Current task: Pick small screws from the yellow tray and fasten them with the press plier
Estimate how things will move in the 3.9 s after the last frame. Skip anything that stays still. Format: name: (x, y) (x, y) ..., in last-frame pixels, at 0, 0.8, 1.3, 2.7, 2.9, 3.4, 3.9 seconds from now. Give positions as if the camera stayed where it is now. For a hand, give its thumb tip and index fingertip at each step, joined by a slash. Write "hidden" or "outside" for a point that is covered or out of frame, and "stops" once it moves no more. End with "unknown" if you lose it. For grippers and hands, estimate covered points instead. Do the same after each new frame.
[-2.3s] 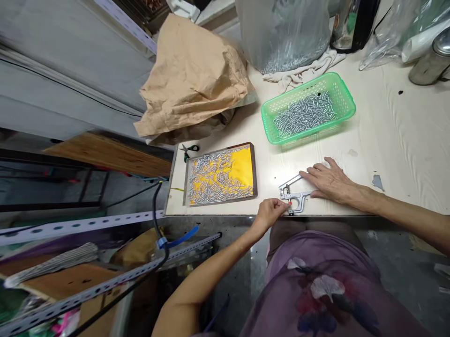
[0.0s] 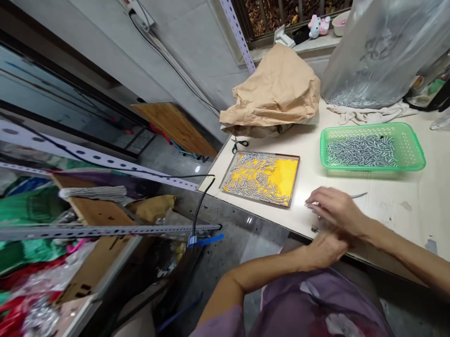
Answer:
silver press plier: (323, 211) (329, 214) (327, 215) (327, 219) (328, 218) (327, 217) (336, 218)
left hand: (332, 222)/(339, 220) (271, 185)/(270, 191) (317, 220)/(313, 223) (316, 225)/(315, 229) (315, 225)/(314, 228) (318, 226)/(314, 229) (331, 227)/(332, 212)
right hand: (312, 203)/(309, 204) (364, 215)/(355, 206) (349, 227)/(343, 227) (343, 229)/(343, 220) (340, 227)/(343, 198) (338, 225)/(339, 195) (341, 225)/(343, 212)

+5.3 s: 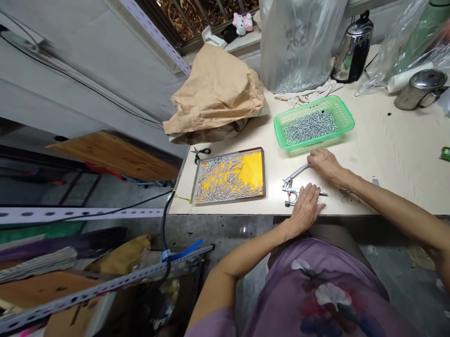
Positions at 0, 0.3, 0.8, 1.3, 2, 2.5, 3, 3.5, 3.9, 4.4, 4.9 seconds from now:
silver press plier: (295, 187) (299, 188) (294, 187) (295, 186) (301, 188) (300, 189) (305, 186) (311, 188) (313, 189) (300, 191) (297, 194)
small silver screw: hidden hidden hidden (274, 188) (292, 196) (292, 198) hidden hidden hidden hidden hidden
left hand: (323, 203)/(322, 189) (319, 222)/(322, 219) (255, 187)/(256, 189) (271, 187)/(271, 188) (295, 199)/(291, 202) (294, 200)/(292, 203) (304, 196)/(303, 184) (310, 195)/(310, 185) (309, 193)/(311, 186) (327, 211)/(328, 196) (299, 217)/(303, 212)
right hand: (307, 165)/(306, 167) (287, 196)/(291, 199) (287, 146)/(286, 149) (313, 188)/(311, 187) (320, 190)/(321, 195) (312, 194)/(305, 170) (314, 190)/(311, 179) (318, 191)/(317, 184) (318, 191)/(318, 185) (316, 167)/(315, 167) (285, 203)/(288, 204)

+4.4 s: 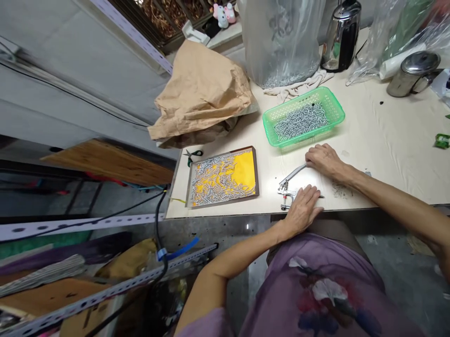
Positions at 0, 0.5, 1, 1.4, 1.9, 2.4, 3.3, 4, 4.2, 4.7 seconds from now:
silver press plier: (292, 188) (290, 191) (289, 194) (290, 193) (293, 190) (292, 192) (292, 192) (304, 188) (304, 187) (289, 187)
small silver screw: hidden hidden hidden (275, 194) (285, 196) (285, 201) (284, 202) hidden hidden hidden
left hand: (320, 207)/(322, 192) (291, 215)/(296, 210) (245, 185)/(246, 188) (273, 190)/(272, 194) (287, 197)/(284, 201) (287, 203)/(285, 207) (284, 201)/(282, 206) (304, 193)/(302, 185) (304, 190)/(301, 186) (313, 206)/(317, 194)
right hand: (308, 163)/(308, 163) (279, 201)/(282, 202) (287, 132)/(281, 129) (305, 196)/(304, 197) (309, 192)/(307, 196) (308, 193)/(307, 197) (305, 193)/(298, 180) (308, 189)/(309, 185) (307, 187)/(309, 187) (309, 168)/(310, 168)

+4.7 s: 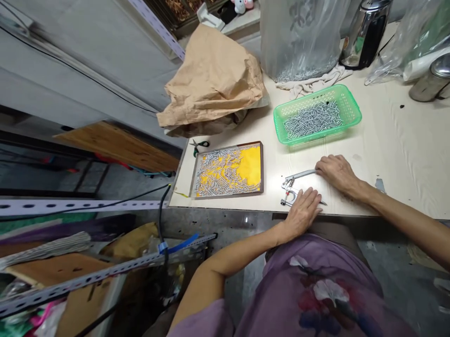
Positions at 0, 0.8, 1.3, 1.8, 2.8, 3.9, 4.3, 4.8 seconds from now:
silver press plier: (295, 187) (298, 188) (295, 187) (297, 190) (300, 186) (298, 187) (309, 184) (311, 184)
left hand: (318, 209)/(322, 197) (291, 193)/(294, 188) (256, 182)/(259, 185) (254, 181)/(258, 185) (292, 195)/(288, 200) (295, 194)/(291, 191) (310, 192)/(311, 176) (311, 188)/(311, 179)
right hand: (317, 169)/(318, 170) (275, 136)/(270, 135) (301, 177)/(297, 176) (313, 193)/(309, 198) (317, 189)/(313, 193) (311, 189)/(311, 175) (315, 190)/(314, 177) (316, 186)/(315, 180)

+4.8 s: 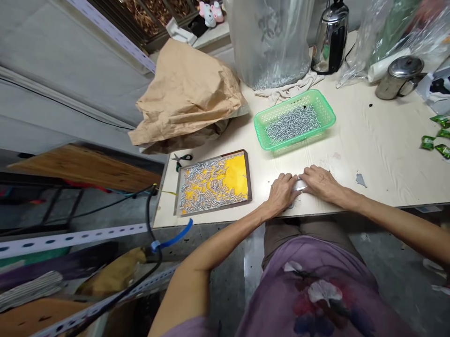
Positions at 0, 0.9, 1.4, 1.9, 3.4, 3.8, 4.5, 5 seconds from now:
silver press plier: (299, 185) (287, 187) (285, 189) (285, 189) (286, 188) (286, 189) (285, 192) (291, 192)
small silver screw: hidden hidden hidden hidden (275, 192) (278, 198) (278, 201) hidden
left hand: (298, 190)/(297, 181) (313, 207)/(312, 189) (314, 208)/(316, 192) (313, 208)/(316, 193) (272, 192)/(271, 196) (279, 197)/(277, 202) (280, 202)/(279, 207) (291, 199)/(288, 189)
right hand: (302, 187)/(302, 181) (273, 200)/(271, 201) (290, 119)/(286, 118) unknown

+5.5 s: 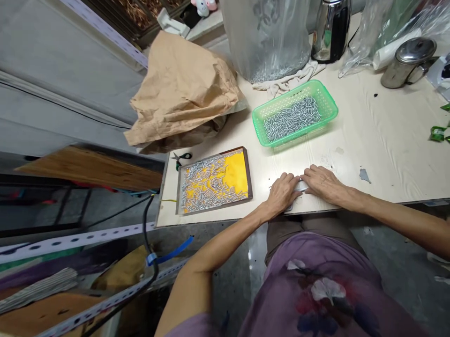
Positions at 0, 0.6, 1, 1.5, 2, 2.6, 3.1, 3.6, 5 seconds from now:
silver press plier: (300, 185) (286, 188) (283, 189) (278, 191) (284, 191) (289, 189) (289, 190) (288, 193) (304, 176)
left hand: (301, 190)/(300, 181) (309, 199)/(311, 186) (317, 205)/(319, 192) (240, 192)/(242, 190) (238, 189)/(241, 191) (285, 195)/(281, 198) (284, 199)/(282, 204) (284, 202)/(281, 208) (305, 179)/(301, 169)
right hand: (304, 187)/(304, 182) (307, 176)/(302, 167) (287, 177)/(285, 177) (262, 174)/(264, 177) (288, 179)/(285, 177) (304, 191)/(303, 195) (303, 193)/(300, 194) (298, 196)/(293, 175) (305, 178)/(303, 168)

